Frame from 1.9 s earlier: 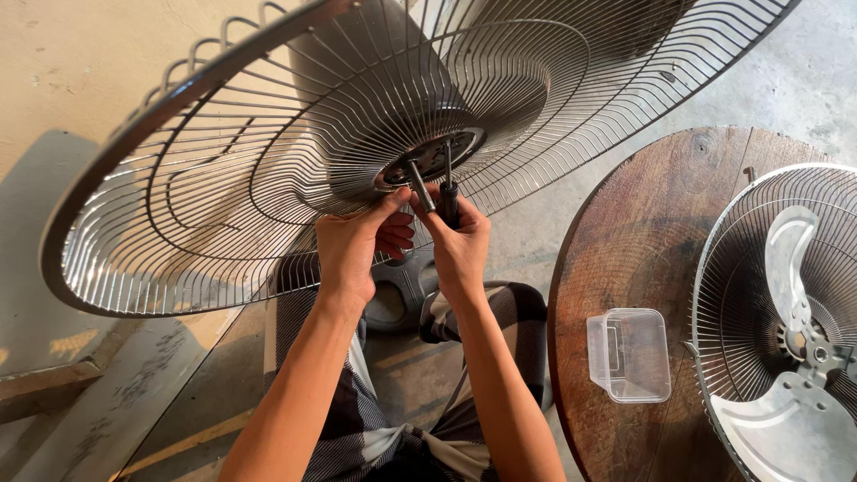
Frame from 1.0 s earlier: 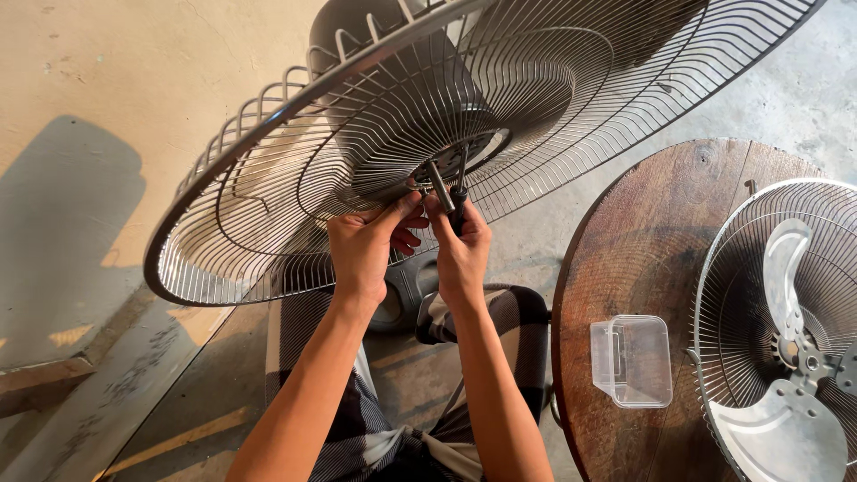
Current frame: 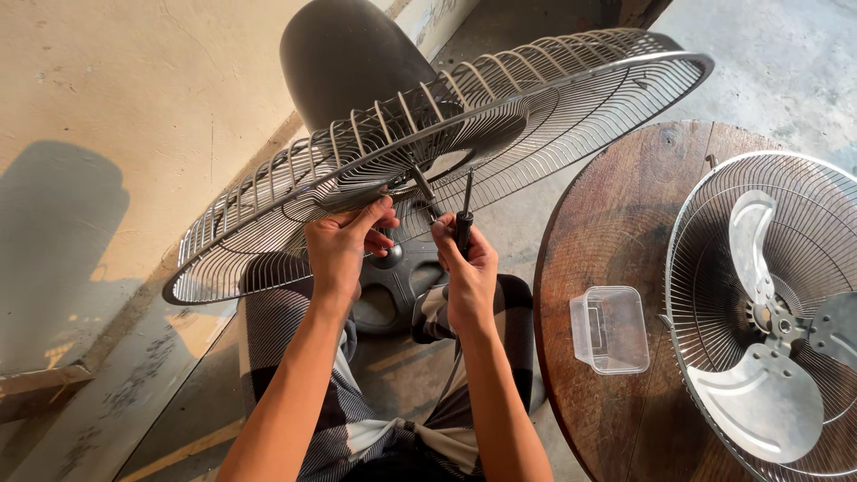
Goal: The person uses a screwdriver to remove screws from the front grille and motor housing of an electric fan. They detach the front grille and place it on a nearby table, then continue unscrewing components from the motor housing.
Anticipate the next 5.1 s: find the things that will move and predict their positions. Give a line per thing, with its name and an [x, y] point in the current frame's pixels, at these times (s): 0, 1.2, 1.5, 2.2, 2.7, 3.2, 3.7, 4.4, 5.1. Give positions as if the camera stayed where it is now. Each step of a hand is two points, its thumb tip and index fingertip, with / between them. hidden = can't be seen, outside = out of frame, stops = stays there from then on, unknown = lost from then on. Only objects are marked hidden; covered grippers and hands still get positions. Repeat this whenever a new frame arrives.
black-handled screwdriver: [465, 217] [498, 186] [496, 187] [487, 207] [492, 242] [487, 273] [497, 283] [558, 321] [590, 366]
wire fan grille with open center ring: [431, 167] [421, 191] stops
small metal screw: hidden hidden hidden [430, 212] [440, 235] [457, 287] [461, 295] [490, 326] [551, 356]
left hand: [383, 200]/[386, 200] [393, 205]/[395, 220] [421, 216]/[419, 217] [429, 218]/[429, 217] [432, 246]/[438, 234] [434, 297]/[451, 285] [438, 298]/[455, 291] [483, 335]/[492, 323] [552, 362]/[552, 358]
right hand: [437, 227]/[436, 230] [468, 199]/[466, 196] [468, 199]/[466, 195] [461, 222]/[460, 218] [469, 259]/[465, 259] [464, 293]/[460, 293] [474, 306]/[469, 301] [531, 341]/[527, 333] [560, 369]/[564, 353]

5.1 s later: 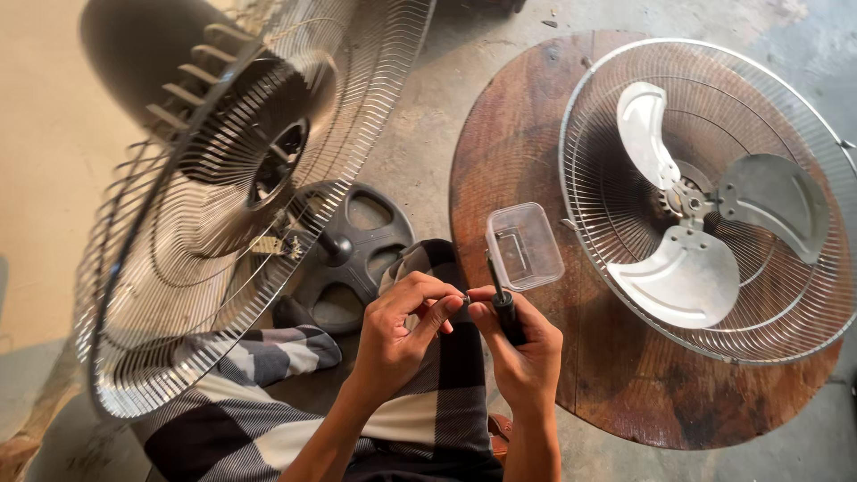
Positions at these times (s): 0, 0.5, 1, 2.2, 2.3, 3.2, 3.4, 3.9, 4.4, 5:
black-handled screwdriver: [502, 299] [546, 296] [549, 275] [436, 218] [432, 205] [524, 135] [507, 144] [506, 151] [504, 182] [521, 277]
wire fan grille with open center ring: [277, 163] [277, 163] [277, 163] [277, 163] [277, 163] [265, 198] [261, 201] [269, 210] [246, 277] [251, 312]
small metal screw: [466, 299] [493, 281] [517, 265] hidden hidden hidden hidden hidden hidden hidden
left hand: [456, 302]/[458, 299] [497, 300]/[498, 294] [495, 290]/[494, 287] [307, 340]/[277, 342] [275, 359]/[229, 381] [21, 294]/outside [4, 290]/outside [18, 318]/[0, 296] outside outside
right hand: [475, 308]/[477, 293] [526, 296]/[529, 287] [535, 277]/[543, 264] [414, 229]/[419, 221] [408, 209]/[414, 205] [489, 119]/[520, 104] [487, 123]/[491, 130] [488, 130]/[484, 151] [477, 165]/[480, 179] [499, 268]/[489, 260]

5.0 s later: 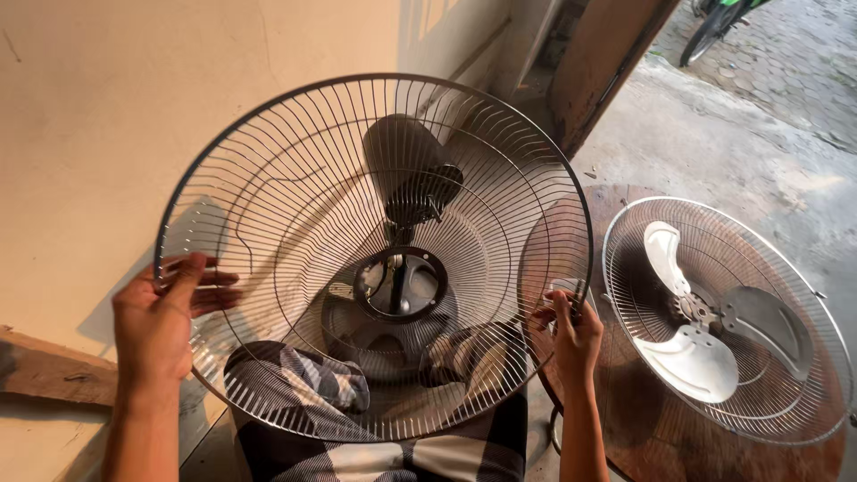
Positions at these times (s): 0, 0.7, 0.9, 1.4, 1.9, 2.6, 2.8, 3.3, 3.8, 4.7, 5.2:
black-handled screwdriver: [576, 308] [674, 376] [715, 390] [737, 469] outside [786, 457] [779, 449] [783, 444] [754, 446] [599, 345] [520, 314]
wire fan grille with open center ring: [400, 284] [473, 324] [505, 324] [586, 286] [663, 281] [714, 277] [712, 275] [720, 277] stops
left hand: [196, 256]/[210, 259] [300, 310]/[315, 298] [324, 299]/[342, 294] [400, 276]/[412, 271] [493, 257]/[503, 259] [575, 237]/[554, 253] [579, 234]/[557, 250] [585, 233]/[560, 250] [595, 256]/[565, 231] [492, 279]/[472, 248] [391, 281]/[373, 255]
right hand: [561, 298]/[551, 294] [652, 346]/[643, 345] [692, 372]/[686, 365] [712, 434]/[753, 410] [709, 478]/[762, 468] [768, 433]/[798, 429] [762, 428]/[784, 421] [763, 420]/[769, 410] [732, 422]/[767, 423] [584, 351]/[595, 324] [512, 329]/[513, 295]

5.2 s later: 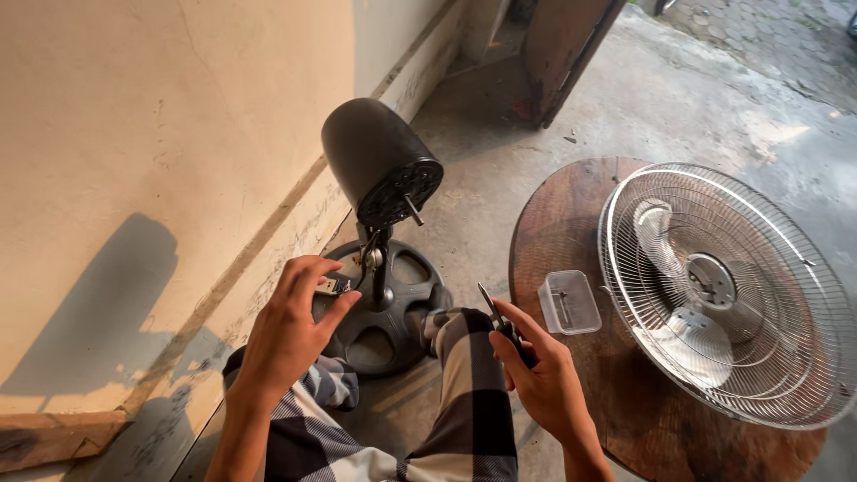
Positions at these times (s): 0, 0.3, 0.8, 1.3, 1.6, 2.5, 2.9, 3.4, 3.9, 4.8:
black-handled screwdriver: [501, 323] [460, 295] [448, 219] [446, 220] [447, 219] [449, 219] [447, 218] stops
black fan motor housing: [380, 161] [380, 161] [376, 134] [380, 137] [377, 134] [383, 135] [381, 135] stops
left hand: [355, 297]/[334, 266] [353, 258]/[345, 239] [401, 165]/[398, 140] [399, 160]/[407, 145] [389, 153]/[405, 145] stops
right hand: [492, 341]/[494, 301] [450, 310]/[450, 272] [441, 229]/[442, 202] [442, 227]/[438, 207] [443, 228]/[437, 209] [446, 224]/[439, 207] [455, 212]/[437, 205] [446, 223]/[439, 206] [443, 215]/[441, 198] [442, 223]/[441, 199]

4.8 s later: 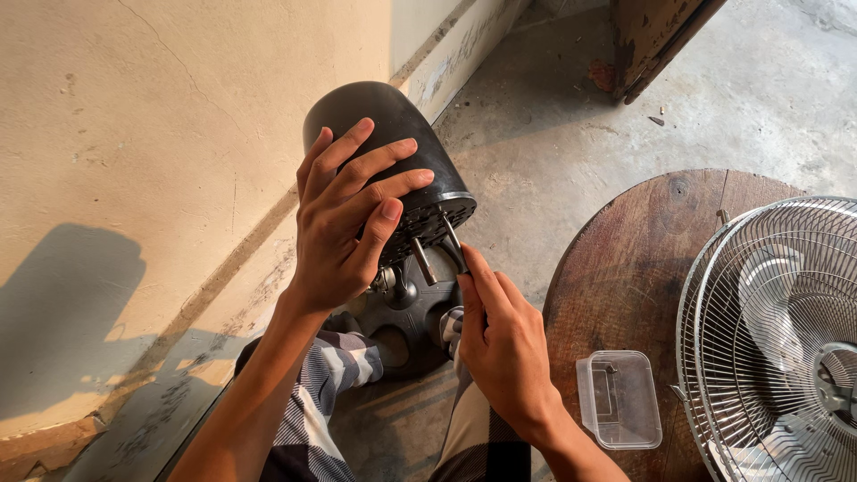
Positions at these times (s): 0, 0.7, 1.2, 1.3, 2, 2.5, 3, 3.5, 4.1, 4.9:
black-handled screwdriver: [467, 269] [467, 270] [469, 270] [471, 270] [468, 268] [467, 254] [461, 264] [459, 265] [453, 273] [449, 271]
black fan motor housing: [387, 165] [380, 168] [380, 168] [380, 168] [376, 173] [363, 177] [374, 171] stops
left hand: [395, 197]/[426, 181] [394, 203]/[406, 163] [455, 283]/[454, 288] [466, 278]/[459, 284] [470, 266]/[465, 284] [464, 256]/[461, 261] [469, 268]/[463, 288] [460, 268]/[457, 287] [458, 278]/[450, 287] [446, 271]/[451, 283]
right hand: [463, 282]/[466, 246] [476, 300]/[470, 237] [477, 298]/[482, 230] [477, 299]/[487, 227] [477, 313]/[473, 315] [487, 303]/[478, 294] [473, 316]/[475, 334] [470, 324]/[472, 313] [466, 329]/[448, 341] [471, 312]/[447, 317]

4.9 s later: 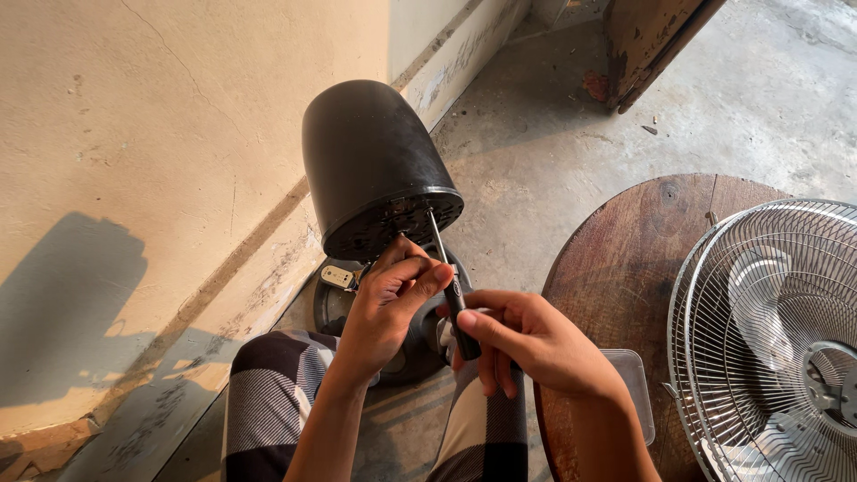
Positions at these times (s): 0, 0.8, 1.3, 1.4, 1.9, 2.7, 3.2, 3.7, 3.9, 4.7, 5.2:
left hand: [446, 271]/[450, 284] [453, 278]/[444, 292] [448, 278]/[447, 290] [448, 278]/[441, 298] [453, 285]/[438, 300] [449, 279]/[444, 297] [455, 286]/[441, 296] [448, 279]/[446, 291] [447, 281]/[445, 293] [449, 283]/[434, 297] [445, 284]/[438, 294]
right hand: [469, 311]/[445, 317] [462, 317]/[453, 340] [463, 318]/[439, 320] [463, 318]/[442, 319] [459, 319]/[443, 329] [461, 327]/[440, 329] [458, 327]/[444, 329] [460, 329]/[437, 326] [460, 327]/[441, 331] [452, 330]/[440, 327] [455, 325]/[436, 333]

